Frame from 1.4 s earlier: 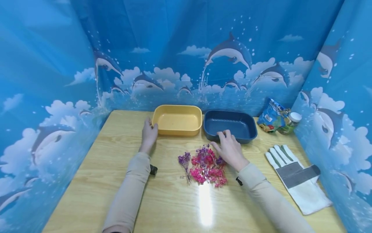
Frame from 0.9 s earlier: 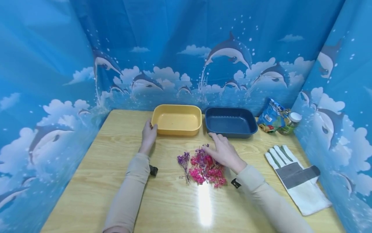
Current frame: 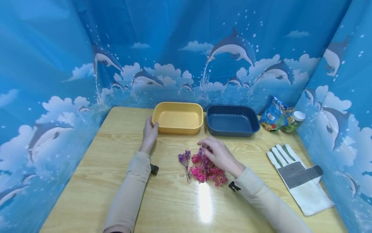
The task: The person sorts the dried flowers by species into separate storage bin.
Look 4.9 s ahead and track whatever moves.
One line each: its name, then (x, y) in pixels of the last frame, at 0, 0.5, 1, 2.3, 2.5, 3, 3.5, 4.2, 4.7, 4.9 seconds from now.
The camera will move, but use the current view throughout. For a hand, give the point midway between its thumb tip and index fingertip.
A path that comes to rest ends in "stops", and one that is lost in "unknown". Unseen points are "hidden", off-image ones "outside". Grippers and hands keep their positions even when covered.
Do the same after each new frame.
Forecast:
purple dried flower sprig: (205, 157) (206, 163) (208, 165) (211, 175) hidden hidden hidden (225, 152) (218, 137) (213, 129)
right hand: (200, 147) (201, 162) (209, 156) (212, 168) (208, 177) (209, 172) (218, 178) (220, 153) (213, 135) (210, 123)

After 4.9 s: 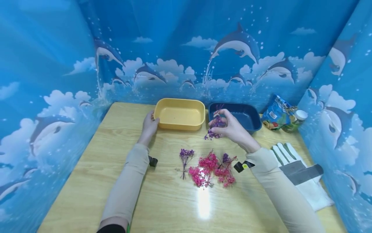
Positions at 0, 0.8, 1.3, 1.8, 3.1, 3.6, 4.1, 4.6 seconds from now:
purple dried flower sprig: (215, 126) (200, 111) (186, 108) (176, 110) (166, 115) stops
right hand: (212, 121) (198, 103) (185, 99) (175, 102) (177, 104) (176, 121) (177, 145) (180, 160)

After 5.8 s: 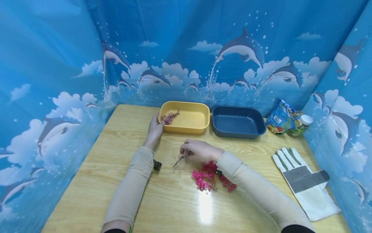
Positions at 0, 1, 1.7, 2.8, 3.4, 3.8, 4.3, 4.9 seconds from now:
purple dried flower sprig: (185, 155) (190, 126) (191, 114) (191, 116) (195, 115) stops
right hand: (184, 157) (187, 128) (192, 115) (193, 109) (198, 107) (204, 111) (207, 120) (215, 139)

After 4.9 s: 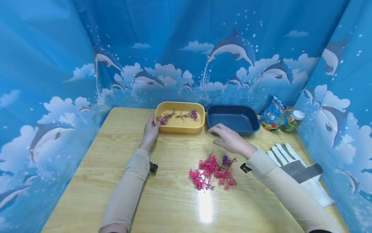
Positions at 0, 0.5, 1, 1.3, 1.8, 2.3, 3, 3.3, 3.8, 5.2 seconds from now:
small purple dried flower sprig: (225, 161) (225, 161) (224, 160) (224, 159) (227, 153) (227, 141) (220, 125) (211, 120) (205, 115) (187, 116)
right hand: (209, 137) (216, 150) (220, 162) (224, 163) (224, 155) (224, 144) (213, 127) (207, 122) (202, 117) (185, 119)

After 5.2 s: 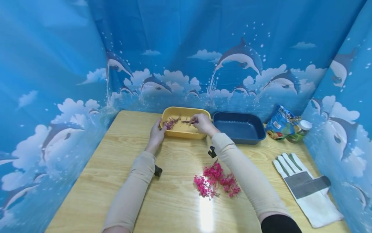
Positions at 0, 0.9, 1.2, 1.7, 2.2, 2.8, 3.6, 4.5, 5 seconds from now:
small purple dried flower sprig: (194, 121) (193, 130) stops
left hand: (162, 121) (162, 121) (162, 121) (158, 119) (178, 117) (210, 151) (215, 168) (213, 161) (211, 159)
right hand: (191, 124) (195, 117) (202, 112) (229, 105) (256, 109) (267, 119) (265, 128) (264, 133) (264, 133)

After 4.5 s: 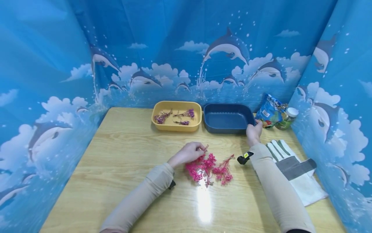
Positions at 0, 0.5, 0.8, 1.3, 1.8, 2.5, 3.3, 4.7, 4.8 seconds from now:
pink dried flower sprig: (196, 167) (193, 167) (186, 163) (189, 151) (200, 131) (208, 119) (217, 119) (219, 121) (219, 121)
left hand: (205, 153) (203, 151) (200, 149) (198, 136) (196, 115) (199, 105) (208, 108) (212, 105) (215, 109)

